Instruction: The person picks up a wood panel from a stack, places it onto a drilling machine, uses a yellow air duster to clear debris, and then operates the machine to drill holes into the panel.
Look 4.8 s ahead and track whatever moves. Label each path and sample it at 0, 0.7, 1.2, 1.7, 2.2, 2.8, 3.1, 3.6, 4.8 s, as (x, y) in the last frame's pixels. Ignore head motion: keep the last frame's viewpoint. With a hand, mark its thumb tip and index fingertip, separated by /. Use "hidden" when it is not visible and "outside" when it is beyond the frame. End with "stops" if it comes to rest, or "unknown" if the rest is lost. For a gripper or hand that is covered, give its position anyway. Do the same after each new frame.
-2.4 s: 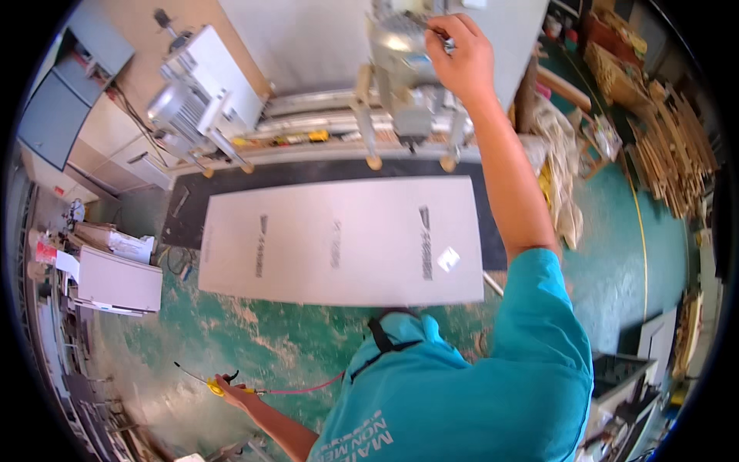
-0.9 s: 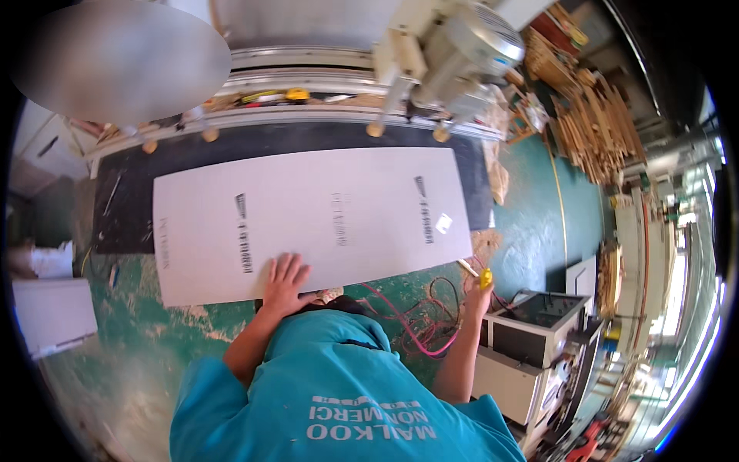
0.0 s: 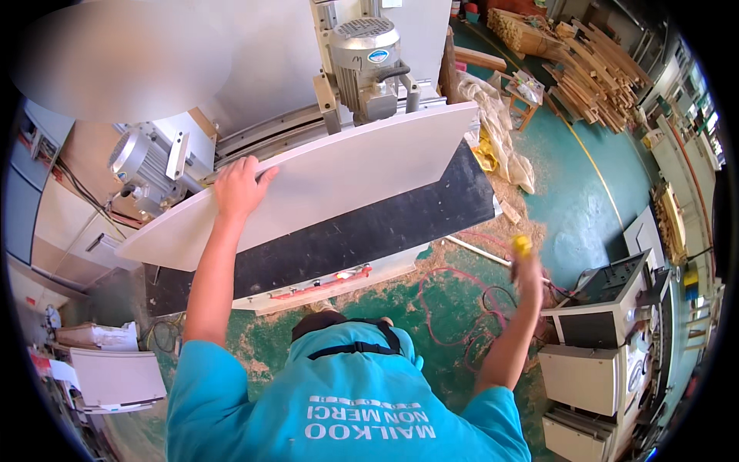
large white wood panel: (312, 185) (305, 222) (309, 267) (307, 262) (308, 254) stops
yellow air duster gun with pink hose: (522, 245) (425, 277) (423, 302) (463, 295) (370, 305) (258, 284) (261, 320) (232, 281) (241, 286)
left hand: (272, 175)/(247, 175) (265, 175)/(239, 188) (297, 202)/(286, 214) (283, 237)/(274, 223) (258, 308)/(245, 302) (278, 285)/(277, 276) (272, 327)/(271, 326) (237, 281)/(238, 284) (252, 289)/(256, 290)
right hand: (499, 253)/(497, 257) (438, 266)/(427, 263) (425, 288)/(419, 286) (454, 295)/(455, 301) (368, 316)/(375, 317) (255, 297)/(261, 277) (322, 191)/(326, 188) (365, 52)/(367, 29) (408, 167)/(410, 168)

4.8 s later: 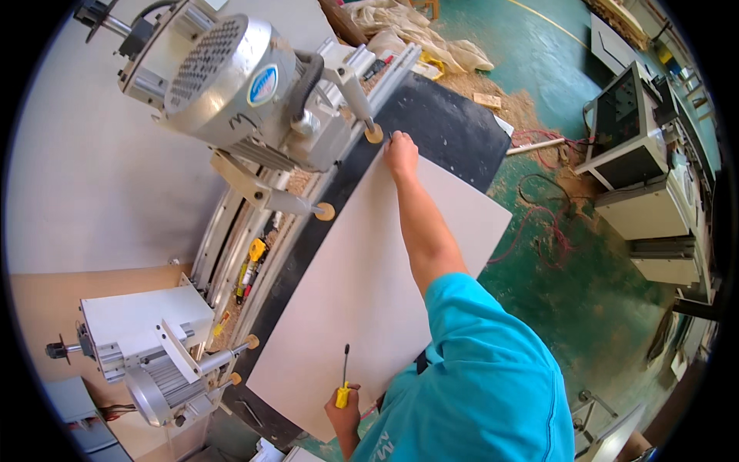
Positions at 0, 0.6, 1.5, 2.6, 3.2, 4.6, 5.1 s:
yellow air duster gun with pink hose: (343, 396) (343, 387) (363, 449) outside (498, 445) (558, 310) (552, 347)
left hand: (354, 391)/(356, 387) (351, 385)/(351, 386) (363, 446)/(365, 447) (411, 461)/(420, 460) (486, 445)/(495, 438) (560, 302)/(558, 308) (557, 339)/(558, 347)
right hand: (394, 142)/(397, 142) (521, 241)/(523, 239) (289, 308)/(287, 300) (341, 430)/(341, 429) (318, 428)/(319, 428) (540, 144)/(537, 145) (496, 185)/(492, 183)

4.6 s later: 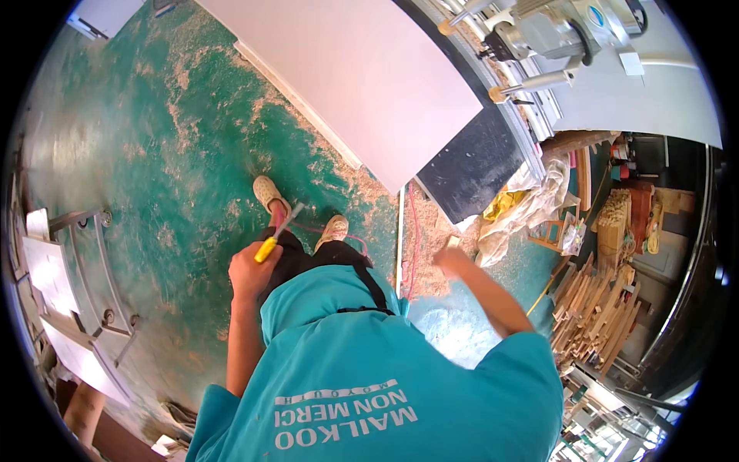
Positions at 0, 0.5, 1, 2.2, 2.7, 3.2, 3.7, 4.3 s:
large white wood panel: (352, 69) (352, 69) (352, 69) (352, 69) (322, 83) (316, 80) (320, 73) (345, 68)
yellow air duster gun with pink hose: (267, 248) (220, 238) (131, 265) (335, 171) (305, 138) (345, 303) (365, 178) (393, 187)
left hand: (278, 249)/(268, 250) (232, 243)/(216, 251) (134, 252)/(145, 254) (203, 7)/outside outside outside (199, 6)/(207, 12) outside/(232, 3)
right hand: (436, 263)/(436, 259) (427, 186)/(429, 183) (630, 15)/(634, 16) (334, 163)/(325, 178) (297, 128)/(294, 137) (351, 288)/(332, 289) (372, 161)/(373, 170) (394, 174)/(389, 180)

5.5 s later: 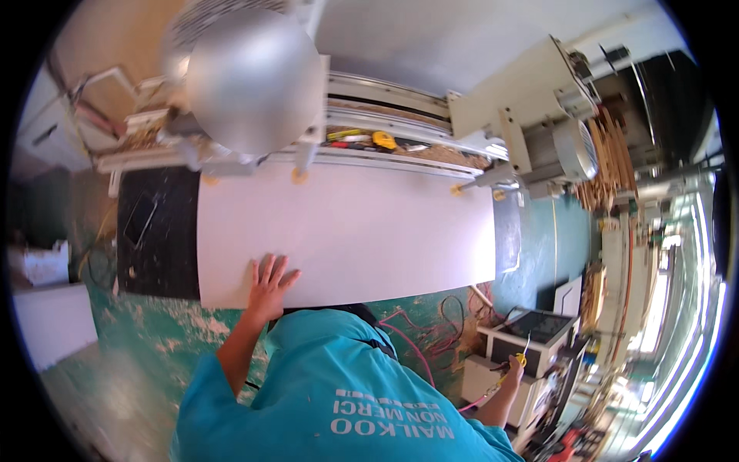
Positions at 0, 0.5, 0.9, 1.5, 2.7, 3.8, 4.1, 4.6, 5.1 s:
yellow air duster gun with pink hose: (520, 360) (453, 277) (397, 236) (406, 238) stops
yellow and black tape measure: (383, 140) (371, 135) (369, 138) (353, 243) (331, 264) (395, 196) (381, 199) (333, 246) (392, 212)
left hand: (283, 299)/(301, 272) (371, 141)/(361, 129) (364, 145)/(366, 124) (359, 243)/(354, 226) (329, 262)/(323, 250) (207, 171)/(202, 179) (216, 184)/(212, 185) (328, 244)/(327, 242) (210, 203)/(211, 207)
right hand: (513, 355)/(510, 359) (442, 283)/(446, 275) (390, 248)/(391, 228) (346, 246)/(357, 220) (325, 280)/(335, 241) (396, 210)/(390, 185) (379, 217)/(375, 191) (331, 265)/(324, 235) (383, 219)/(386, 210)

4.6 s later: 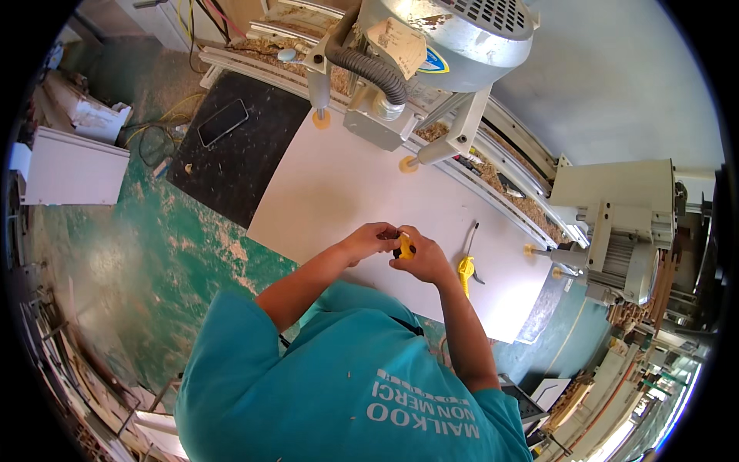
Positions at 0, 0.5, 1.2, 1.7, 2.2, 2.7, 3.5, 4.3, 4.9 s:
yellow air duster gun with pink hose: (465, 269) (465, 269) (465, 269) (465, 269) (464, 269) (424, 381) (423, 400) (446, 396) (419, 419)
yellow and black tape measure: (404, 246) (466, 240) hidden hidden (497, 180) stops
left hand: (399, 241)/(397, 238) (301, 143)/(299, 147) (309, 165)/(300, 151) (309, 165)/(301, 152) (304, 162)/(296, 150) (305, 160)/(299, 147) (334, 273)/(367, 242) (376, 303)/(411, 285) (412, 293)/(436, 266)
right hand: (395, 263)/(401, 232) (455, 242)/(460, 235) (474, 212)/(478, 219) (485, 201)/(492, 201) (456, 279)/(477, 257) (416, 381)/(411, 375) (422, 393)/(423, 390) (434, 387)/(433, 384) (401, 412)/(402, 405)

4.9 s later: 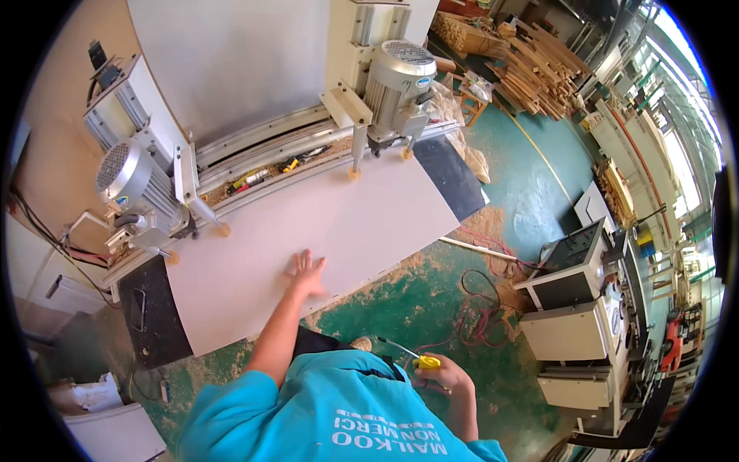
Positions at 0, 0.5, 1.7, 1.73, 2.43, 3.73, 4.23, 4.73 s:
large white wood panel: (312, 248) (312, 248) (312, 248) (312, 248) (313, 252) (299, 214) (298, 200) (316, 194)
yellow air duster gun with pink hose: (428, 363) (454, 390) (415, 332) (404, 332) (345, 390) (494, 274) (370, 319) (360, 343)
left hand: (325, 288)/(321, 254) (387, 221)/(392, 186) (204, 349)/(204, 350) (204, 347)/(205, 347) (223, 352)/(227, 350) (208, 265)/(218, 249) (200, 227)/(205, 221) (195, 231)/(202, 211)
right hand: (417, 373)/(415, 367) (439, 394)/(440, 388) (409, 338)/(411, 332) (399, 341)/(401, 334) (349, 389)/(357, 378) (492, 283)/(485, 278) (361, 330)/(361, 332) (356, 349)/(353, 344)

